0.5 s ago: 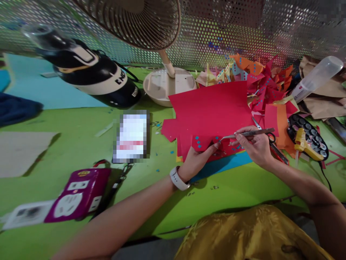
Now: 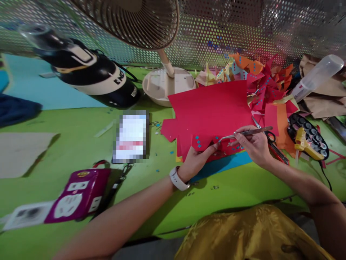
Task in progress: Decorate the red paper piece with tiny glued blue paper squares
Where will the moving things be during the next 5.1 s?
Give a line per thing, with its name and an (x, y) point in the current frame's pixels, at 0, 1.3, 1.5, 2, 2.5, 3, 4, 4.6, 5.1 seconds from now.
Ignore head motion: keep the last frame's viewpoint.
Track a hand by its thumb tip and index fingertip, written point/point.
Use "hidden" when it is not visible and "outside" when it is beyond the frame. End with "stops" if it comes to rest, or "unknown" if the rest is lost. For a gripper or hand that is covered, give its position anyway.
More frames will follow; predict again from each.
metal tweezers: (247, 133) (267, 137) (262, 150) (252, 152) (252, 154) (253, 153) (262, 160) stops
yellow hot glue gun: (304, 143) (304, 143) (304, 143) (304, 143) (304, 143) (304, 143) (304, 143) (301, 142) (297, 135)
right hand: (235, 135)/(237, 134) (254, 140)/(254, 138) (247, 155)/(245, 151) (238, 155)/(235, 151) (237, 156)/(233, 154) (238, 155)/(235, 153) (283, 154)/(271, 145) (307, 152)/(307, 143) (282, 144)/(279, 140)

